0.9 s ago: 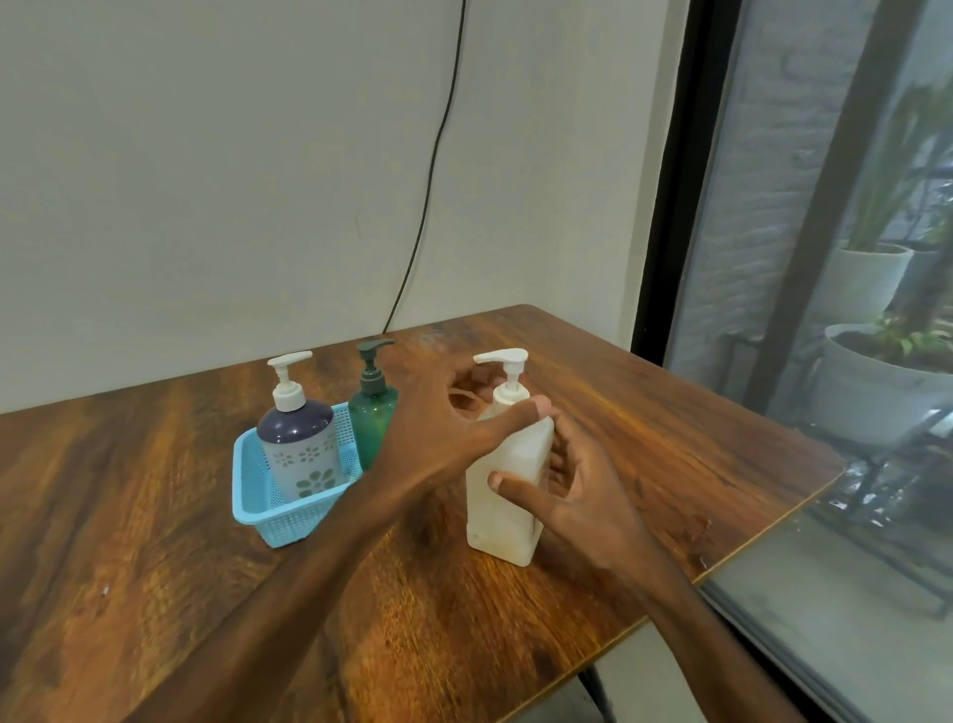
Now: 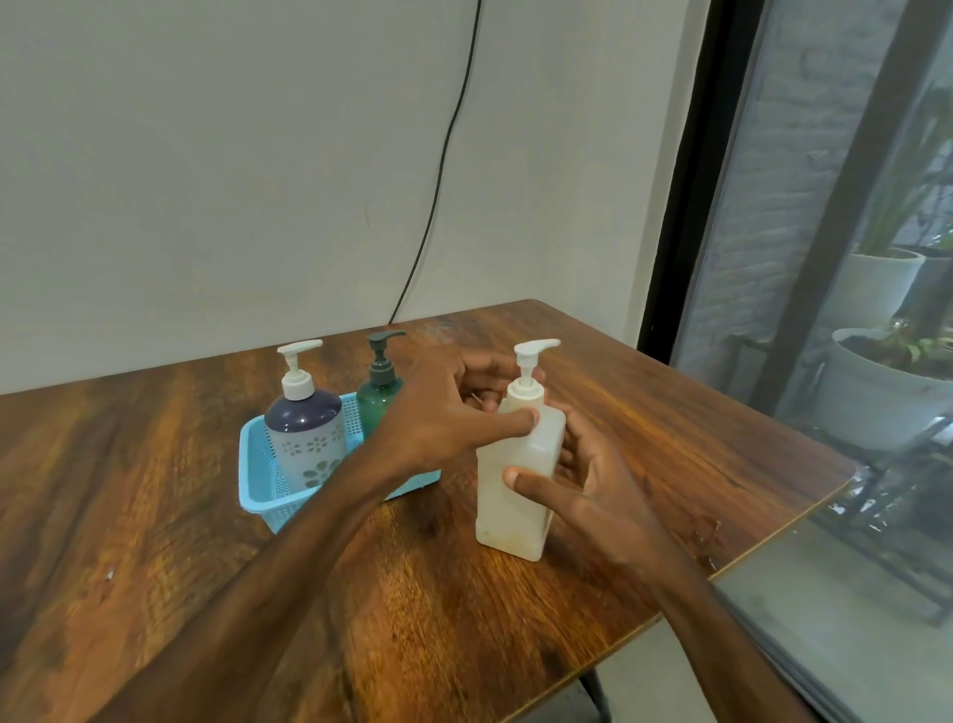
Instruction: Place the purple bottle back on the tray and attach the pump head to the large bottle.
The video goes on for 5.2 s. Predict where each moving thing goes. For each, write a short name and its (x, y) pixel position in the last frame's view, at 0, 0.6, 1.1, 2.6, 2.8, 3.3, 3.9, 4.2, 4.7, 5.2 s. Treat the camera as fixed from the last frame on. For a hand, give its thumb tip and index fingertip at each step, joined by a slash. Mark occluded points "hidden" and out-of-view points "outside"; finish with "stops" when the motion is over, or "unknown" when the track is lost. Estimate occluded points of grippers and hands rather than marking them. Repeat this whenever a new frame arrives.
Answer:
large white bottle: (517, 480) (518, 481) (518, 482) (524, 485) (521, 487) (587, 419) stops
white pump head: (527, 368) (529, 371) (525, 372) (530, 371) (531, 371) (597, 327) (603, 336) stops
blue plastic tray with purple and green bottles: (328, 467) (328, 467) (328, 467) (328, 467) (328, 467) (328, 467) (328, 467) (328, 467) (342, 457) (328, 406)
left hand: (530, 415)/(536, 374) (528, 403)/(532, 365) (544, 401)/(522, 347) (547, 411)/(540, 390) (564, 408)/(534, 393) (547, 386)/(527, 359) (475, 455)/(473, 438) (330, 490)/(300, 451) (306, 506)/(292, 489) (291, 451)/(275, 437)
right hand: (507, 477)/(525, 407) (513, 477)/(527, 408) (509, 479)/(526, 406) (537, 488)/(524, 416) (527, 533)/(545, 440) (568, 457)/(617, 397) (559, 455)/(630, 397) (423, 493)/(442, 435) (409, 469)/(411, 455) (381, 419)/(385, 408)

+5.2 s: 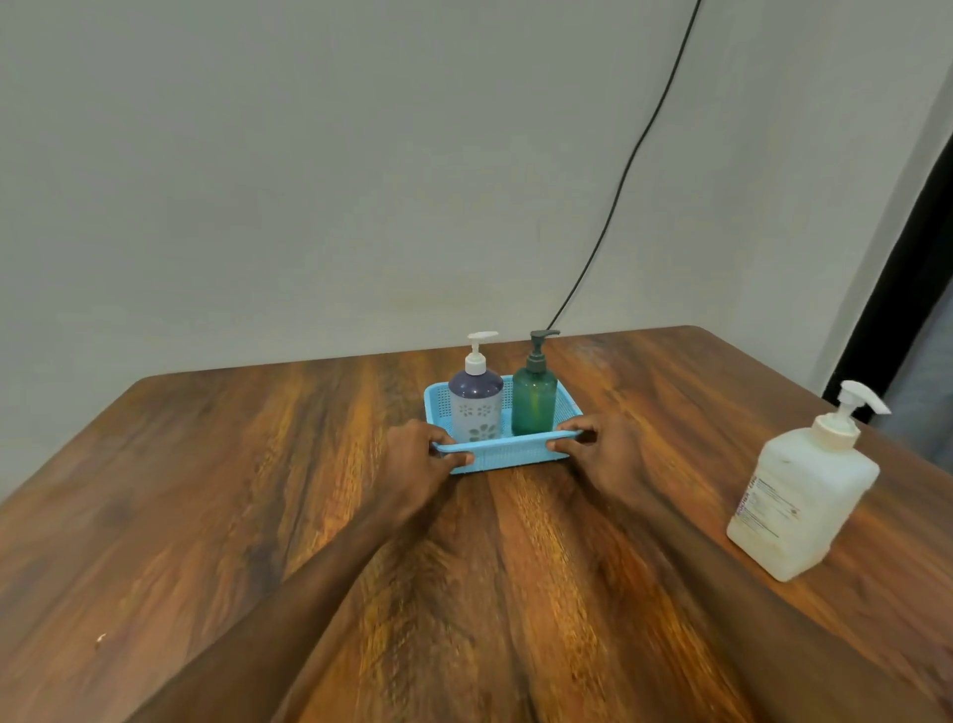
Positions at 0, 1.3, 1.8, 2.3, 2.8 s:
large white bottle: (801, 499) (801, 499) (784, 448) (725, 343) (707, 329)
white pump head: (846, 413) (846, 413) (804, 367) (745, 284) (721, 274)
left hand: (467, 460)/(452, 444) (682, 566)/(688, 558) unknown
right hand: (550, 444)/(553, 434) (827, 541)/(903, 517) (745, 465)/(793, 423) (700, 359)/(727, 345) (680, 342)/(718, 331)

